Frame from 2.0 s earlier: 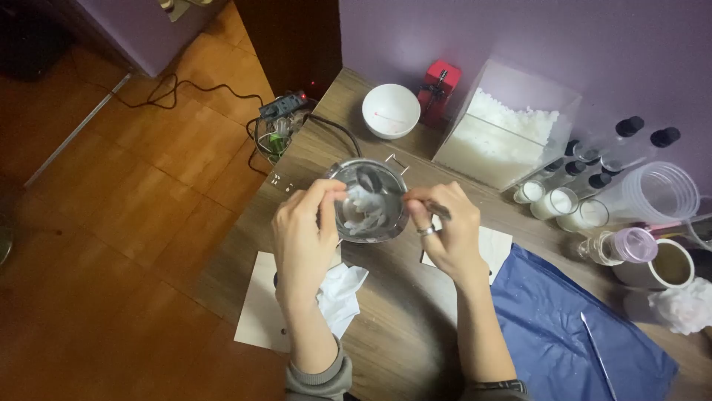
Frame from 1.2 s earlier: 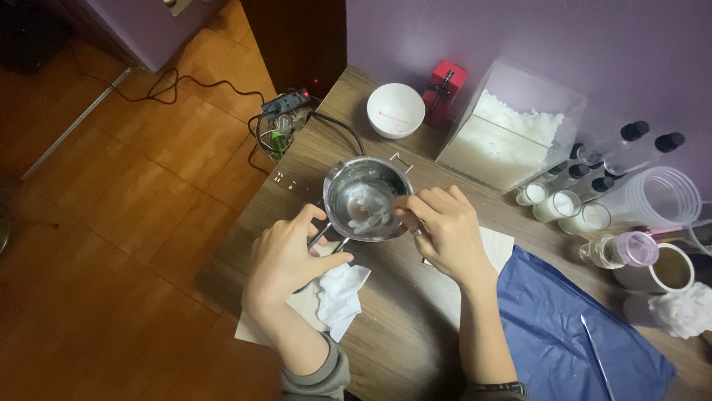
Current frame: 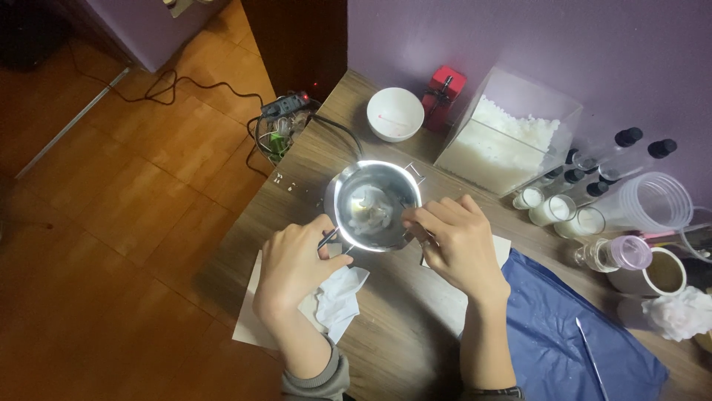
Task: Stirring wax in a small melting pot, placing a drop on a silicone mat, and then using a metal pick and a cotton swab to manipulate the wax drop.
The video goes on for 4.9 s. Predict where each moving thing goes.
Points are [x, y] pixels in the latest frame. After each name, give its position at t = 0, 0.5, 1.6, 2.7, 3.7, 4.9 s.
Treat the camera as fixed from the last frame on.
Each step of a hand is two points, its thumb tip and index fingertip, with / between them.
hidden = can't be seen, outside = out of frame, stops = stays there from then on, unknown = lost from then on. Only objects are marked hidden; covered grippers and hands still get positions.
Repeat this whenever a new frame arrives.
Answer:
long metal spoon: [408, 226] [411, 227] [421, 211] [445, 200] [433, 204] [427, 213]
left hand: [346, 259]/[333, 242] [345, 260]/[333, 242] [335, 258]/[332, 240] [327, 238]/[319, 212] [324, 236]/[317, 207] [325, 235]/[319, 206]
right hand: [407, 219]/[409, 228] [410, 218]/[412, 228] [435, 183]/[425, 204] [477, 176]/[457, 191] [460, 184]/[438, 197] [442, 215]/[429, 220]

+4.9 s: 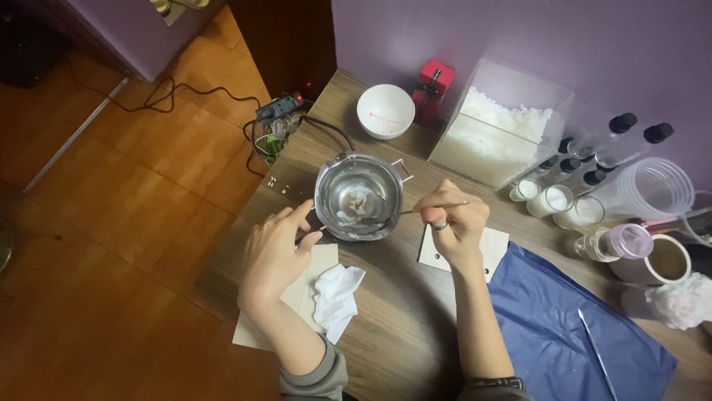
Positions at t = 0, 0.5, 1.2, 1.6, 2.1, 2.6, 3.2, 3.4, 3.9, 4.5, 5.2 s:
small steel melting pot: [358, 197] [362, 200] [365, 209] [365, 208] [367, 209] [367, 210] [367, 211] [367, 211] [365, 209] [361, 201] [362, 201]
long metal spoon: [414, 211] [427, 185] [416, 230] [407, 235] [400, 234] [410, 233] [406, 227] [406, 227] [404, 226] [415, 226] [394, 219]
left hand: [316, 236]/[310, 207] [320, 245]/[319, 222] [321, 254]/[320, 234] [323, 255]/[319, 240] [323, 255]/[322, 240] [319, 254]/[319, 240] stops
right hand: [428, 212]/[417, 217] [459, 160]/[444, 174] [412, 216]/[427, 241] [398, 226]/[419, 249] [393, 219]/[412, 243] [417, 210]/[434, 245] [409, 201]/[427, 237] [409, 201]/[425, 238] [408, 200]/[422, 236] [422, 205]/[440, 245] [394, 197]/[410, 233]

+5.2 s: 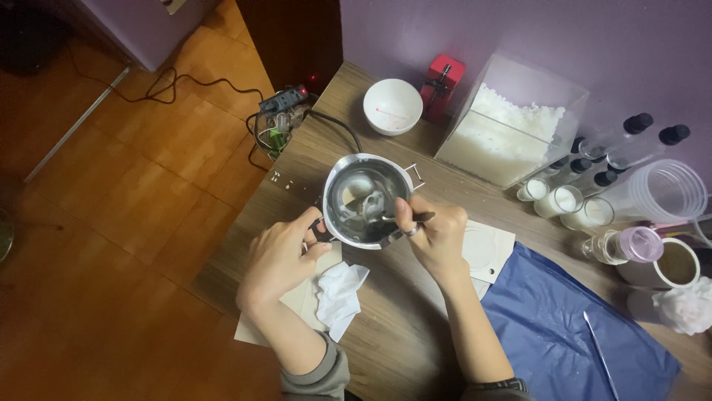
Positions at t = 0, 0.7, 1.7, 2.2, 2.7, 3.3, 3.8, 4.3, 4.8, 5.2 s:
long metal spoon: [400, 219] [406, 223] [405, 224] [405, 204] [393, 201] [412, 193] [408, 190] [405, 192] [400, 197] [409, 193]
left hand: [322, 249]/[324, 235] [323, 249]/[324, 235] [323, 249]/[325, 234] [321, 246]/[321, 231] [320, 245]/[319, 233] [320, 243]/[318, 230] [319, 242]/[318, 227] stops
right hand: [402, 198]/[417, 234] [398, 217]/[418, 242] [406, 204]/[419, 236] [411, 200]/[405, 209] [398, 195]/[388, 202] [420, 186]/[407, 194] [431, 178]/[412, 191] [424, 184]/[410, 195] [412, 189]/[401, 202] [425, 188]/[412, 197]

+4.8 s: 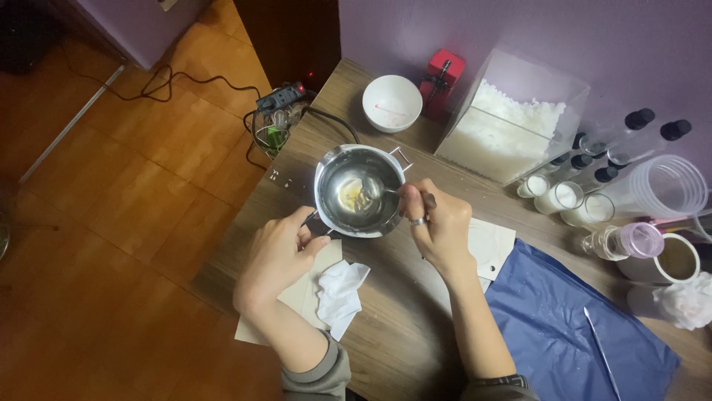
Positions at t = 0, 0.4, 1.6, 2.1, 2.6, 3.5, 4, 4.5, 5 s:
long metal spoon: [400, 194] [410, 190] [398, 215] [399, 215] [400, 218] [399, 218] [403, 205] [399, 214] [400, 217]
right hand: [414, 186]/[402, 199] [426, 185]/[413, 194] [396, 206]/[399, 217] [397, 207]/[402, 220] [398, 210]/[405, 226] [397, 211]/[401, 220] [403, 202]/[399, 207] [399, 208]/[401, 219] [397, 215]/[404, 229]

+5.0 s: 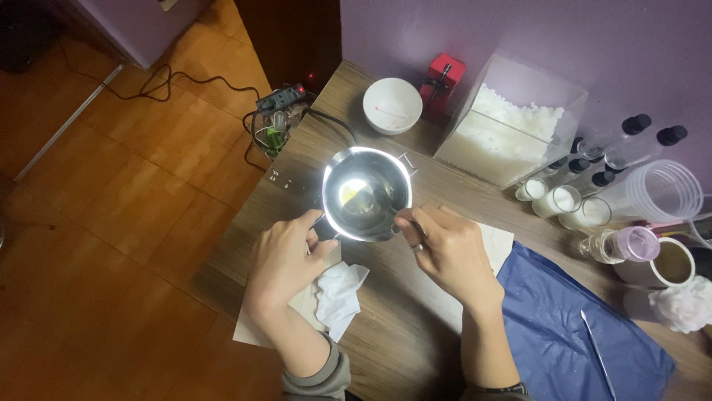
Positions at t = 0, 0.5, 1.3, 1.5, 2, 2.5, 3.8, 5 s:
long metal spoon: [403, 218] [394, 223] [398, 235] [407, 207] [412, 223] [417, 195] [409, 195] [407, 198]
left hand: [330, 244]/[323, 227] [329, 243]/[322, 224] [326, 243]/[323, 229] [327, 242]/[323, 229] [325, 244]/[323, 231] [325, 244]/[322, 225] [327, 242]/[315, 247] [327, 244]/[315, 246]
right hand: [400, 217]/[407, 230] [391, 223]/[398, 236] [391, 232]/[388, 240] [412, 208]/[407, 211] [428, 213]/[416, 226] [438, 180]/[425, 190] [432, 178]/[415, 191] [433, 179]/[418, 196]

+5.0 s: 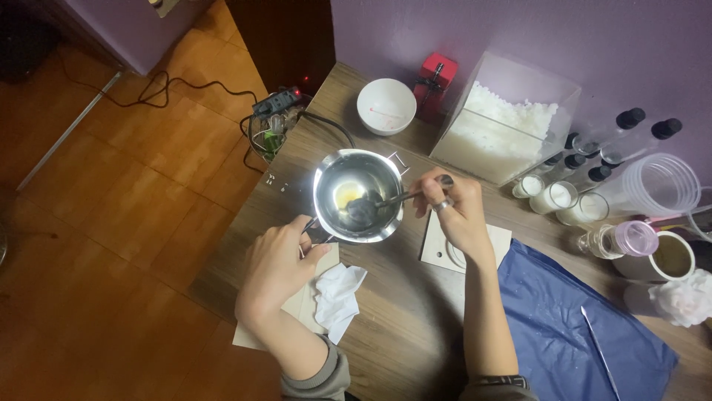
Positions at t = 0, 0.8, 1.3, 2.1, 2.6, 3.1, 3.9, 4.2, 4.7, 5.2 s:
small steel melting pot: [358, 195] [359, 195] [363, 196] [363, 195] [365, 196] [379, 194] [474, 236] [498, 248] [518, 256] [517, 257]
long metal spoon: [400, 197] [409, 192] [412, 189] [418, 187] [407, 191] [419, 178] [505, 215] [531, 236] [548, 254] [547, 255]
left hand: [322, 245]/[310, 247] [324, 245]/[310, 247] [330, 246]/[314, 247] [331, 247]/[315, 250] [332, 249]/[320, 244] [346, 244]/[332, 237] [417, 267]/[408, 252] [443, 277]/[433, 263] [471, 287]/[461, 273] [423, 260]/[420, 262]
right hand: [425, 177]/[412, 195] [438, 174]/[421, 187] [439, 166]/[427, 181] [444, 170]/[429, 183] [435, 161]/[424, 178] [451, 153]/[434, 166] [559, 199]/[535, 205] [585, 230]/[562, 231] [604, 255]/[578, 253] [602, 258]/[576, 255]

